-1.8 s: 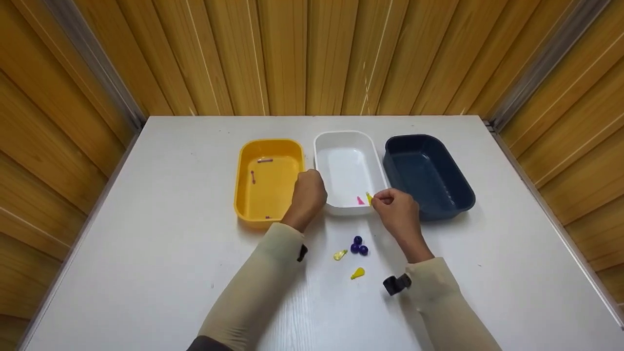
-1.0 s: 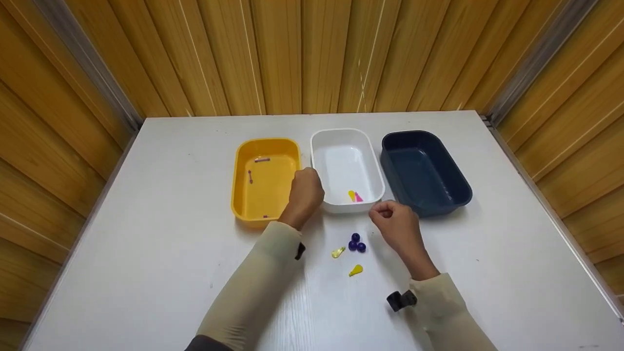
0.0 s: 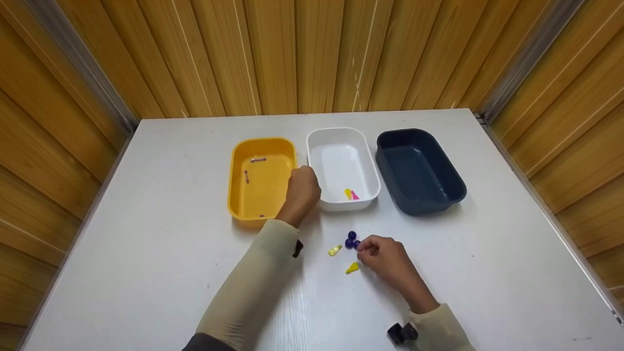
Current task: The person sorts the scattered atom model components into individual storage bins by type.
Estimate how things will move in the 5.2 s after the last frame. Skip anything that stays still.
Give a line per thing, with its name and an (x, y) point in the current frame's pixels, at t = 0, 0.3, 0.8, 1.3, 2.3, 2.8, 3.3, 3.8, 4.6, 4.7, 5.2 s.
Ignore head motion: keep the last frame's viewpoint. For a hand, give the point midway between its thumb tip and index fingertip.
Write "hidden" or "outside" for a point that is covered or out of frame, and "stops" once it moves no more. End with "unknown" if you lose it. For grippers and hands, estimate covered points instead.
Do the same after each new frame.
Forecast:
yellow teardrop model piece: (353, 267) (353, 267) (353, 267) (353, 267) (353, 255) (356, 230) (361, 205) (362, 195) (351, 196) stops
right hand: (364, 257) (364, 262) (361, 270) (361, 272) (363, 260) (366, 236) (371, 211) (371, 199) (363, 213) (360, 218) (350, 236)

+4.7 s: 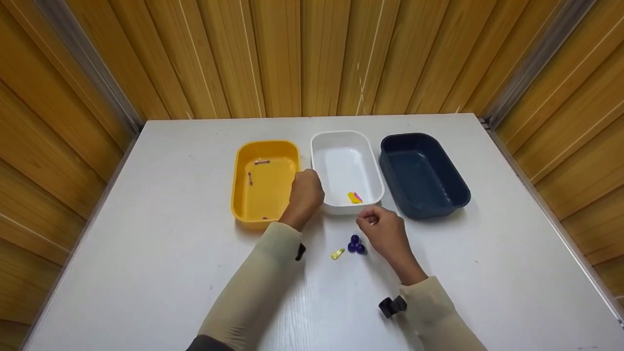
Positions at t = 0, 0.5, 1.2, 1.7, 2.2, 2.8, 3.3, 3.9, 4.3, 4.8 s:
yellow teardrop model piece: (337, 253) (337, 253) (335, 256) (334, 253) (333, 257) (331, 253) (339, 238) (353, 217) (363, 200) (363, 197)
right hand: (364, 222) (353, 240) (345, 252) (344, 258) (342, 261) (342, 256) (350, 245) (361, 222) (372, 205) (376, 198)

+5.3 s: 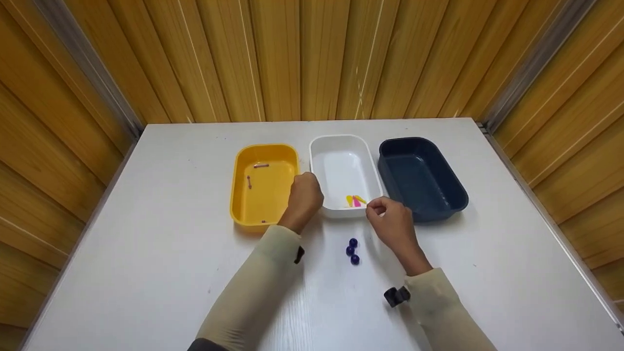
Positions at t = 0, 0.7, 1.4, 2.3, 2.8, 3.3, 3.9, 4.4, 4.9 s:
purple atom ball: (355, 259) (355, 259) hidden hidden hidden (366, 255) (386, 231) (400, 213) (407, 210)
left hand: (320, 190) (342, 194) (363, 250) (362, 261) (359, 261) (367, 259) (390, 234) (406, 217) (415, 214)
right hand: (373, 212) (377, 231) (429, 214) (476, 199) (472, 200) stops

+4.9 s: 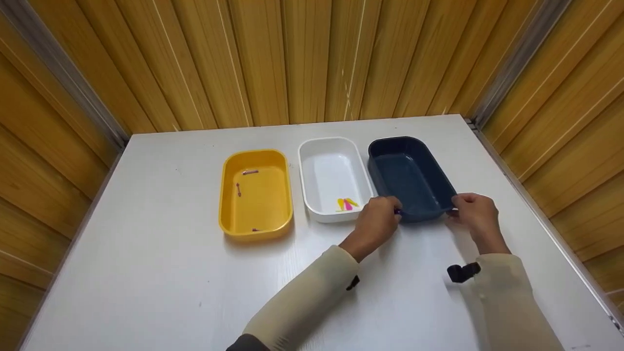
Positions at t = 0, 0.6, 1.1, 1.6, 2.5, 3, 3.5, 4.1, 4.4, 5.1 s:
purple atom ball: hidden hidden hidden hidden (341, 253) (341, 252) (345, 246) (362, 234) (375, 229) (400, 215)
left hand: (406, 215) (415, 210) (403, 218) (367, 237) (349, 260) (348, 259) (352, 252) (369, 239) (382, 234) (408, 221)

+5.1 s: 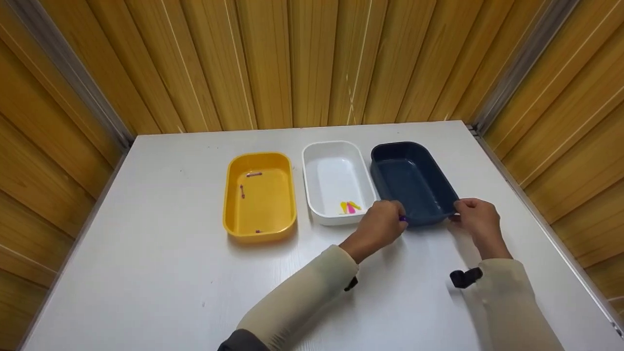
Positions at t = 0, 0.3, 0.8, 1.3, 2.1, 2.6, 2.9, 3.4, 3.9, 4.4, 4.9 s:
purple atom ball: (403, 218) (408, 215) (415, 212) (418, 212) (409, 163) stops
left hand: (410, 225) (415, 221) (422, 219) (423, 216) (415, 215) (410, 224) (401, 230) (383, 241) (357, 247) (355, 253) (353, 256)

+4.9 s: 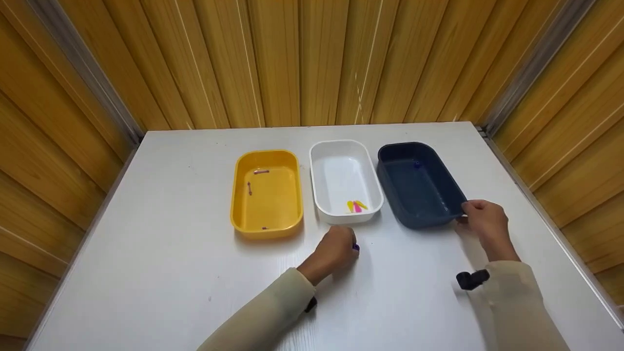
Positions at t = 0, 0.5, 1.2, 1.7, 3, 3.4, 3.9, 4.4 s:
purple atom ball: (356, 248) (358, 247) (373, 239) (386, 233) (411, 212) (417, 210) (415, 185) (412, 160)
left hand: (359, 255) (360, 255) (378, 245) (390, 239) (418, 219) (424, 216) (422, 217) (416, 217)

